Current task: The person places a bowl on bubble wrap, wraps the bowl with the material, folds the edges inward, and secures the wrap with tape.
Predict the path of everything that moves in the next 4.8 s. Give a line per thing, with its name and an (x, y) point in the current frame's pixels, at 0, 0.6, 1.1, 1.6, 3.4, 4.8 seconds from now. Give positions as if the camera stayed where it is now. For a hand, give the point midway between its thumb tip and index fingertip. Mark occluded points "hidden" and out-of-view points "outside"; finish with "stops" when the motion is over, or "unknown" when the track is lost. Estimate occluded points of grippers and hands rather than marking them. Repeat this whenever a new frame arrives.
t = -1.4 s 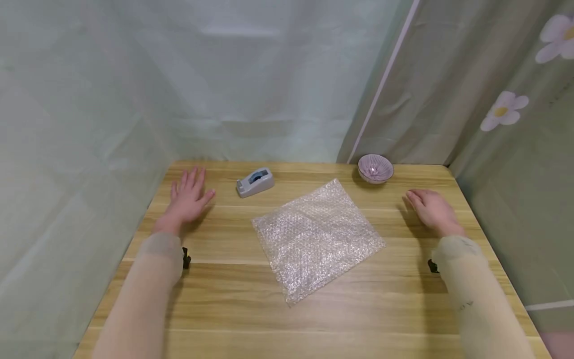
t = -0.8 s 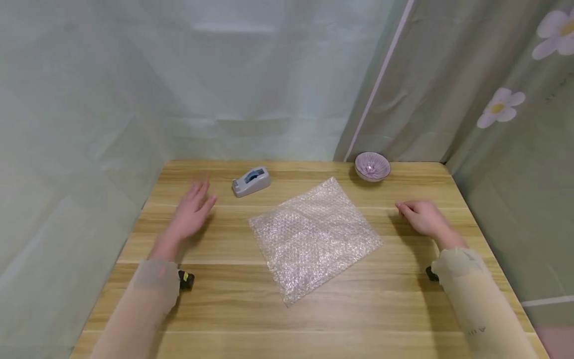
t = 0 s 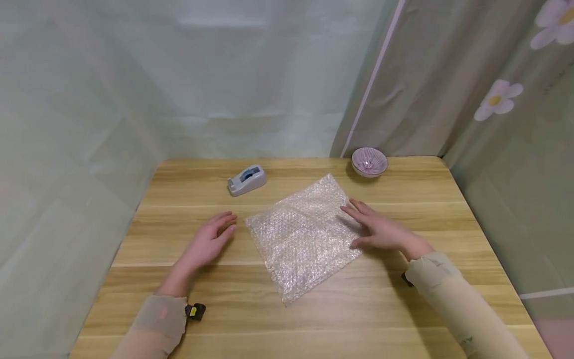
clear bubble wrap sheet: (310, 234) (311, 235) (311, 228) (317, 225) (314, 231) (314, 231)
left hand: (225, 221) (236, 227) (267, 227) (283, 225) (277, 242) (278, 242)
right hand: (338, 227) (336, 233) (333, 239) (331, 247) unknown

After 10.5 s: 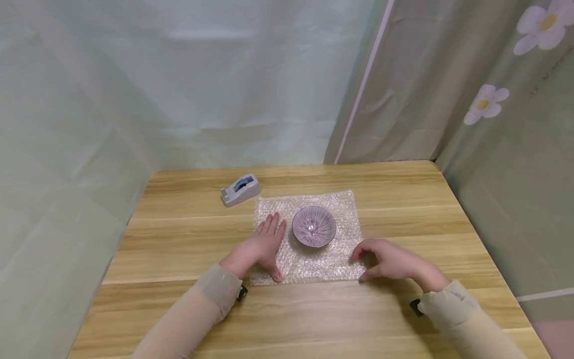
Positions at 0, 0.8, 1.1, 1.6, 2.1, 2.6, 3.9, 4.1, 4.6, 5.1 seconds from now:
right hand: (346, 270) (352, 264) (349, 259) (348, 257) (347, 248) (349, 242) (316, 222) (311, 221) (305, 223) (308, 227)

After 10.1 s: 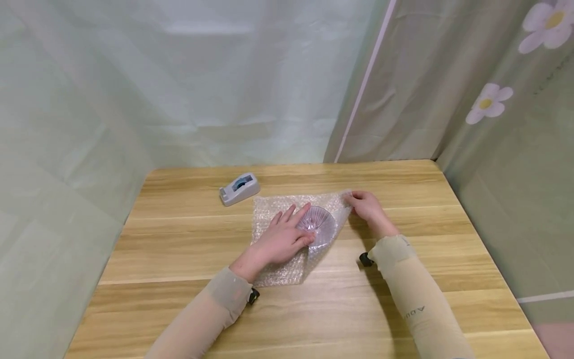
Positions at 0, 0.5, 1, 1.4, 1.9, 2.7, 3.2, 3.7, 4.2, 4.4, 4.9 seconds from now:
clear bubble wrap sheet: (303, 241) (303, 241) (302, 240) (301, 240) (299, 241) (296, 242) (296, 243) (295, 243) (294, 245) stops
right hand: (337, 196) (336, 189) (334, 187) (322, 192) (315, 208) (308, 217) (306, 223) (303, 227) stops

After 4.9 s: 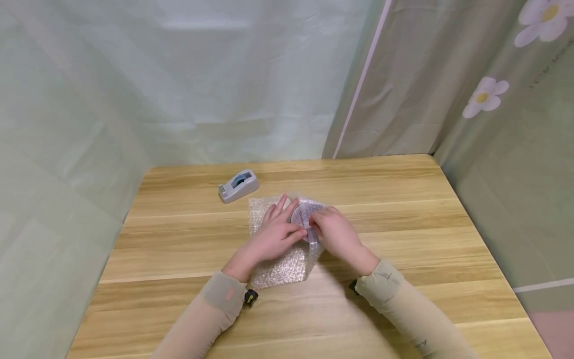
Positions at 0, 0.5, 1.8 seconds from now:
left hand: (296, 233) (294, 231) (276, 211)
right hand: (303, 226) (303, 227) (310, 237)

